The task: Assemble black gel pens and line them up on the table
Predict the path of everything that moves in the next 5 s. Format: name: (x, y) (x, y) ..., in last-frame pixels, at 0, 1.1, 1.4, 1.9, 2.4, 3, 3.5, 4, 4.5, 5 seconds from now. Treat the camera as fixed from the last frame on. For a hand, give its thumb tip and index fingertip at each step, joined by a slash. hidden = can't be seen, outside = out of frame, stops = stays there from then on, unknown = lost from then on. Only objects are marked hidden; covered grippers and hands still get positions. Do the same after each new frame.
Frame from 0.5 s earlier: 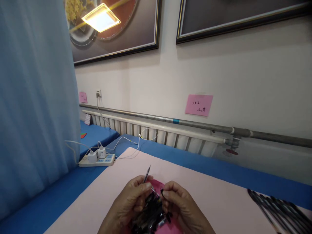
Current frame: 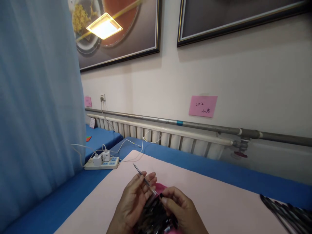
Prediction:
black gel pen body: (147, 182) (150, 181) (151, 181) (153, 182) (153, 182) (151, 183) (152, 184) (149, 182) (150, 187) (151, 187)
left hand: (144, 175)/(145, 173) (147, 176)/(147, 172) (149, 176)/(148, 172) (151, 177)/(149, 174) (152, 176)/(151, 175) (150, 177)/(149, 175) (150, 176)/(150, 175) (149, 176)/(149, 175) (153, 181)/(154, 180) (154, 183)/(156, 182)
right hand: (162, 199)/(163, 198) (162, 195)/(163, 196) (163, 193)/(163, 195) (162, 193)/(161, 192) (163, 197)/(162, 204) (162, 196)/(161, 202) (162, 199)/(160, 201) (166, 200)/(169, 212) (170, 225)/(164, 229) (171, 221)/(165, 221)

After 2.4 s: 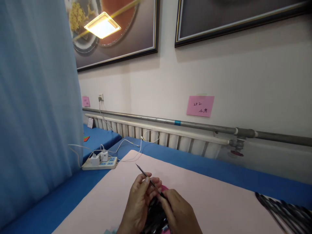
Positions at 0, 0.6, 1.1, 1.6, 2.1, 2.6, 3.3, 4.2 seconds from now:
black gel pen body: (151, 181) (149, 182) (150, 183) (146, 182) (148, 186) (149, 186) (160, 201) (151, 194)
left hand: (149, 176)/(149, 175) (147, 176)/(147, 174) (148, 176)/(148, 175) (147, 176)/(146, 175) (150, 180)/(152, 179) (151, 182)/(154, 181) (164, 195)/(168, 205) (154, 186)/(157, 183)
right hand: (160, 196)/(159, 203) (159, 194)/(158, 200) (159, 198)/(157, 200) (163, 199)/(166, 210) (167, 223)/(162, 228) (168, 219)/(162, 219) (179, 186)/(176, 187) (176, 200)/(172, 206)

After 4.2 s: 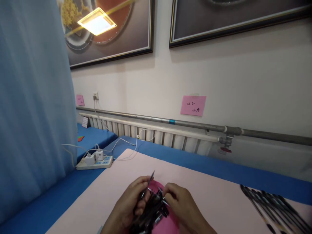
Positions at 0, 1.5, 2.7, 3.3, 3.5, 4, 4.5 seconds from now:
black gel pen body: (145, 190) (137, 188) (155, 201) (155, 202) (154, 203) (154, 200) (157, 196)
black rubber pen grip: hidden hidden (172, 177) (167, 181) (167, 183) (163, 183) (160, 186)
left hand: (148, 182)/(152, 180) (143, 176)/(144, 176) (159, 190)/(161, 192) (159, 190)/(161, 192) (159, 189)/(160, 193) (160, 187)/(158, 194) (157, 184)/(159, 196)
right hand: (169, 195)/(165, 201) (168, 206)/(164, 203) (171, 176)/(173, 173) (166, 179)/(167, 175) (165, 181)/(166, 179) (163, 181)/(163, 184) (158, 181)/(155, 188)

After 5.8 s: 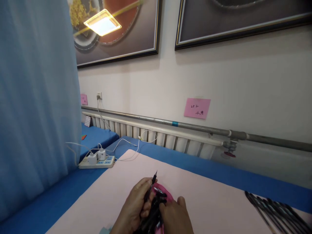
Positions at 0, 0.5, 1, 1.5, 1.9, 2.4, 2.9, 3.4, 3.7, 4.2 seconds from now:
black gel pen body: (148, 193) (151, 199) (148, 195) (146, 195) (146, 195) (146, 195) (157, 204) (158, 202) stops
black rubber pen grip: (154, 179) (159, 187) (156, 183) (154, 182) (153, 183) (154, 182) (165, 191) stops
left hand: (152, 179)/(154, 185) (156, 183)/(158, 191) (154, 182)/(156, 190) (153, 180)/(151, 189) (151, 180)/(151, 188) (152, 181)/(152, 189) (161, 186)/(162, 196) stops
right hand: (163, 210)/(158, 216) (173, 183)/(170, 181) (173, 191)/(170, 192) (168, 217)/(164, 227) (165, 224)/(160, 226) (161, 210)/(158, 214) (171, 179)/(168, 181) (168, 181)/(166, 185) (172, 179)/(166, 178) (171, 181)/(167, 179)

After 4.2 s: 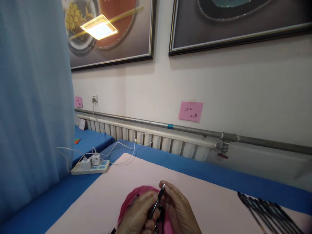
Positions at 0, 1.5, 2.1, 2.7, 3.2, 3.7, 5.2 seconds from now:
black gel pen body: (155, 207) (155, 205) (156, 208) (133, 190) (125, 186) (128, 188) (141, 197)
black rubber pen grip: (160, 194) (160, 193) (159, 196) (136, 177) (127, 172) (131, 174) (147, 186)
silver pen tip cone: (163, 187) (163, 187) (149, 178) (137, 171) (128, 166) (132, 168) (150, 180)
left hand: (156, 190)/(157, 199) (160, 191)/(160, 202) (160, 193)/(159, 201) (136, 177)/(139, 181) (126, 174)/(130, 176) (130, 175)/(133, 178) (145, 184)/(147, 196)
right hand: (165, 184)/(161, 182) (163, 186)/(160, 185) (161, 188)/(159, 188) (168, 184)/(165, 182) (157, 216)/(147, 216) (151, 210)/(141, 205) (167, 191)/(166, 189)

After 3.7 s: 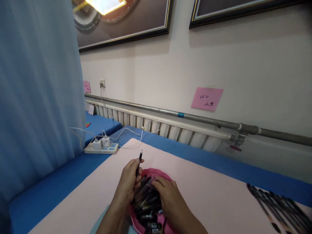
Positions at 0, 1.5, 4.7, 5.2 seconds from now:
black gel pen body: (138, 169) (151, 178) hidden hidden
black rubber pen grip: (140, 157) (157, 169) hidden hidden
silver pen tip cone: (141, 151) (160, 164) hidden hidden
left hand: (140, 157)/(143, 160) (155, 167)/(156, 177) unknown
right hand: (158, 189)/(149, 185) (177, 175)/(175, 173) unknown

